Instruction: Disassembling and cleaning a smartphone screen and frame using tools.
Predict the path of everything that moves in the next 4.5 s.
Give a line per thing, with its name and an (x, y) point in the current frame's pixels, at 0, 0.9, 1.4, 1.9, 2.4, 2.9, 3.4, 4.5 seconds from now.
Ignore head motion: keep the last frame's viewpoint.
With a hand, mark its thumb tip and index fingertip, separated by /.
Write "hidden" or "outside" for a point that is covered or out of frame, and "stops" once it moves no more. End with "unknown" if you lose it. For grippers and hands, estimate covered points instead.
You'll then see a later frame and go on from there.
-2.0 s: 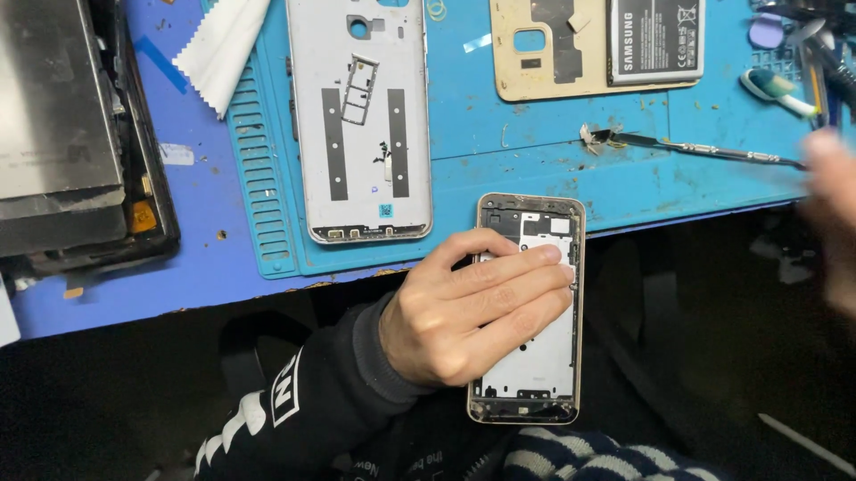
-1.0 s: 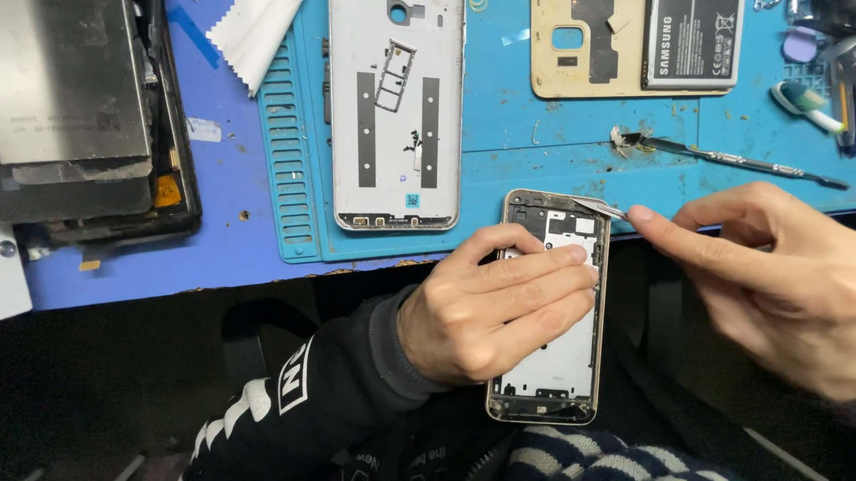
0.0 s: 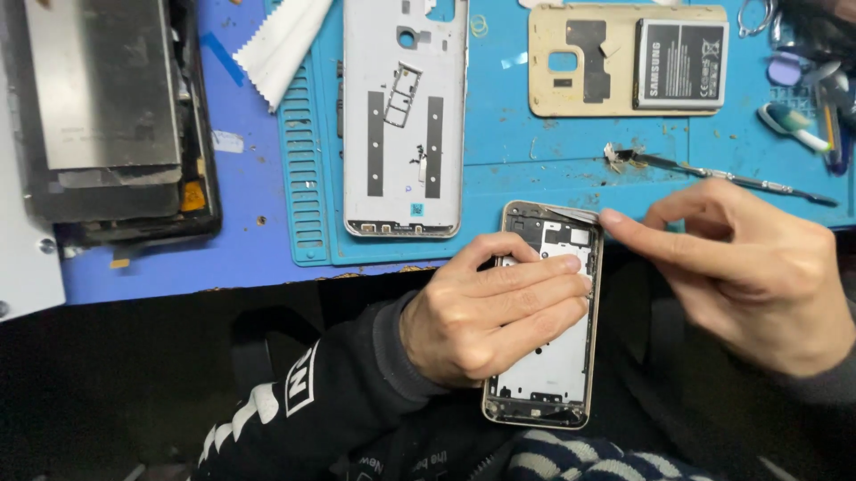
gold-edged smartphone frame: (543, 315) (554, 324) (556, 325) (556, 325) (561, 320) (545, 321) (537, 321) (531, 322)
steel scalpel: (645, 234) (654, 229) (655, 226) (698, 223) (650, 229) (655, 231) (655, 241) (635, 239)
left hand: (559, 308)/(577, 294) (567, 335)/(585, 318) (564, 335)/(587, 318) (565, 346)/(585, 316) (573, 326)/(599, 308) (562, 308)/(582, 295) (552, 312)/(572, 301) (543, 318)/(563, 298)
right hand: (675, 259)/(619, 216) (661, 261)/(622, 220) (668, 259)/(627, 217) (686, 252)/(676, 198) (669, 261)/(625, 217) (662, 259)/(623, 222) (674, 259)/(616, 227) (656, 252)/(600, 223)

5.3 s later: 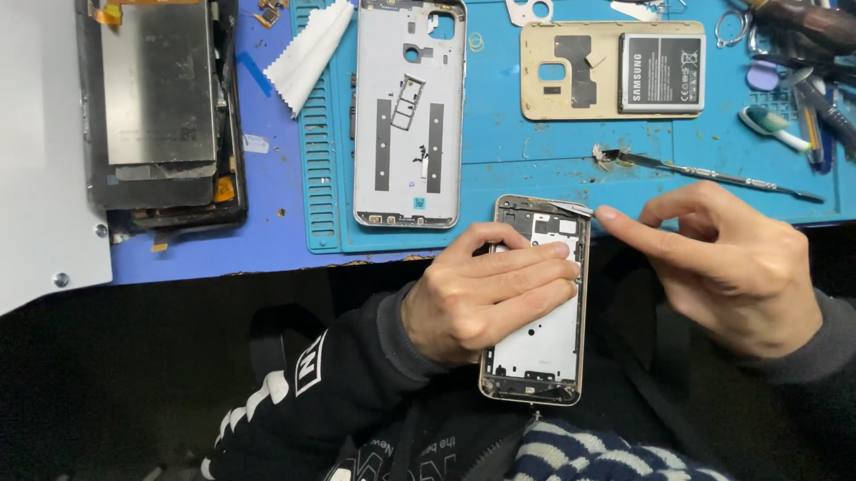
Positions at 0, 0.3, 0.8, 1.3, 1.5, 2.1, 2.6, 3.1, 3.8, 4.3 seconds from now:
gold-edged smartphone frame: (536, 301) (546, 299) (554, 305) (552, 310) (554, 310) (548, 305) (535, 307) (529, 304) (525, 309) (523, 309)
steel scalpel: (637, 227) (622, 222) (621, 221) (639, 227) (641, 227) (647, 223) (629, 226) (636, 231) (611, 229) (623, 221)
left hand: (547, 297)/(566, 279) (554, 301)/(577, 280) (556, 335)/(582, 296) (555, 329)/(585, 297) (555, 331)/(585, 300) (552, 314)/(582, 291) (547, 305)/(567, 288) (542, 301)/(562, 286) (537, 305)/(556, 290) (535, 305)/(553, 292)
right hand: (653, 243)/(599, 212) (651, 243)/(601, 207) (640, 252)/(589, 208) (654, 256)/(599, 209) (656, 259)/(602, 214) (660, 255)/(608, 213) (647, 249)/(591, 216) (659, 250)/(599, 217) (640, 246)/(579, 216) (653, 237)/(602, 203)

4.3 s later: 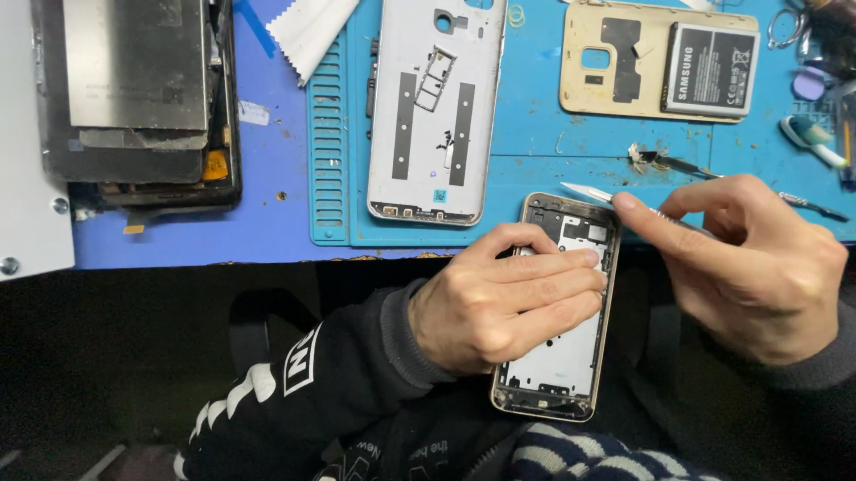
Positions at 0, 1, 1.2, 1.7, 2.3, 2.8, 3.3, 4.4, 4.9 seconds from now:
gold-edged smartphone frame: (556, 307) (567, 315) (581, 320) (583, 319) (571, 308) (561, 298) stops
steel scalpel: (661, 218) (740, 205) stops
double-ended metal spatula: (744, 186) (755, 186) (776, 190) outside (789, 280) (770, 286) (731, 278) (732, 270) (735, 260)
left hand: (569, 304)/(592, 291) (579, 312)/(605, 298) (588, 322)/(619, 308) (598, 316)/(624, 303) (589, 305)/(611, 291) (571, 293)/(597, 282) (563, 296)/(596, 282) (569, 303)/(592, 288) (563, 298)/(592, 286)
right hand: (687, 237)/(643, 198) (794, 219)/(785, 185) (796, 202)/(816, 180) outside (669, 237)/(724, 234) (661, 232)/(683, 239) (624, 225)/(653, 220) (625, 238)/(645, 234) (624, 225)/(665, 229)

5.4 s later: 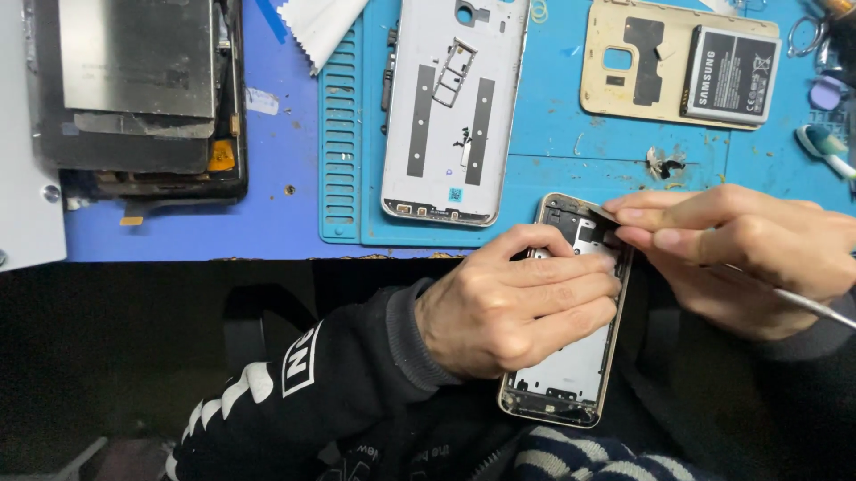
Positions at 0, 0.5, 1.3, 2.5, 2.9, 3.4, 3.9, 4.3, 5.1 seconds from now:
gold-edged smartphone frame: (567, 310) (565, 314) (601, 328) (583, 308) (576, 311) (574, 308) (570, 310) stops
double-ended metal spatula: (742, 277) (696, 241) (630, 190) (795, 180) (810, 236) (758, 322) (743, 310) (748, 327) (743, 329)
left hand: (575, 305)/(602, 295) (577, 309)/(603, 297) (611, 325)/(647, 306) (593, 311)/(626, 291) (597, 301)/(618, 292) (586, 299)/(612, 292) (580, 305)/(604, 297) (577, 307)/(602, 297) (570, 308)/(602, 299)
right hand: (623, 229)/(660, 233) (740, 228)/(738, 227) (621, 203)/(617, 180) (744, 183)/(757, 151) (824, 237)/(796, 211) (687, 272)/(674, 259) (668, 278)/(652, 253) (658, 279)/(651, 256) (649, 268)/(655, 256)

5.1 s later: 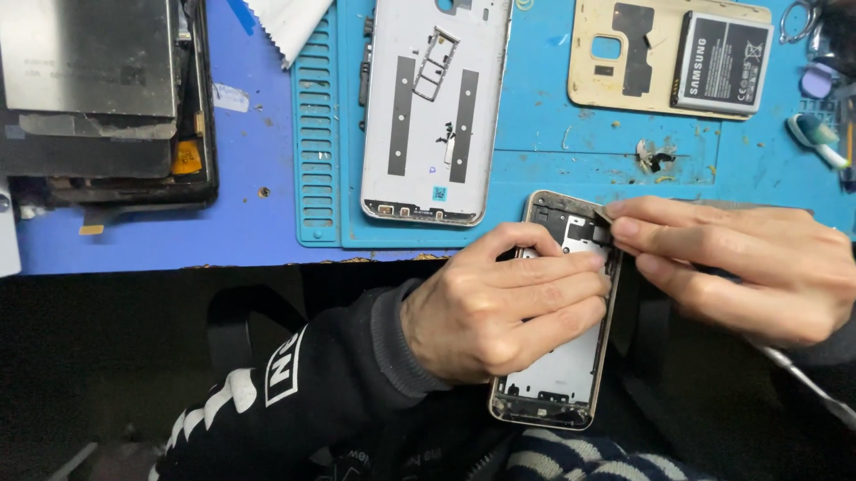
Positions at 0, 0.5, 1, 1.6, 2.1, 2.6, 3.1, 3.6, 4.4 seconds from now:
double-ended metal spatula: (742, 327) (723, 302) (699, 308) (705, 334) (688, 321) (691, 321) (678, 322) (690, 332) (695, 318)
right hand: (645, 263)/(651, 250) (647, 269)/(634, 243) (618, 261)/(612, 243) (625, 264)/(628, 254) (609, 258)/(614, 251) (610, 259)/(607, 244) (602, 258)/(607, 248) (610, 255)/(612, 247) (613, 262)/(612, 239)

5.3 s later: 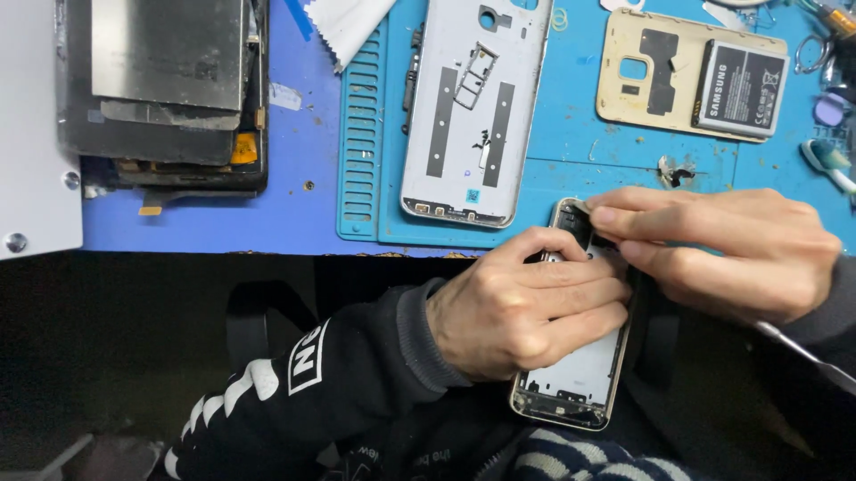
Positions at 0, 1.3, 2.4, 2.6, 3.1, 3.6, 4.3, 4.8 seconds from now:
gold-edged smartphone frame: (578, 314) (632, 348) (614, 335) stops
steel scalpel: (748, 231) (748, 231) (732, 259) (722, 266) (690, 259) (689, 261) (716, 271) (714, 268)
double-ended metal spatula: (733, 306) (791, 208) (814, 196) stops
left hand: (594, 317)/(618, 307) (642, 352)/(673, 343) (624, 335)/(652, 320) (627, 332)/(650, 321) (619, 324)/(650, 316) stops
right hand: (646, 267)/(647, 245) (846, 248)/(840, 209) (768, 299)/(732, 238) (728, 294)/(701, 247) (721, 287)/(677, 239) (714, 285)/(677, 240) stops

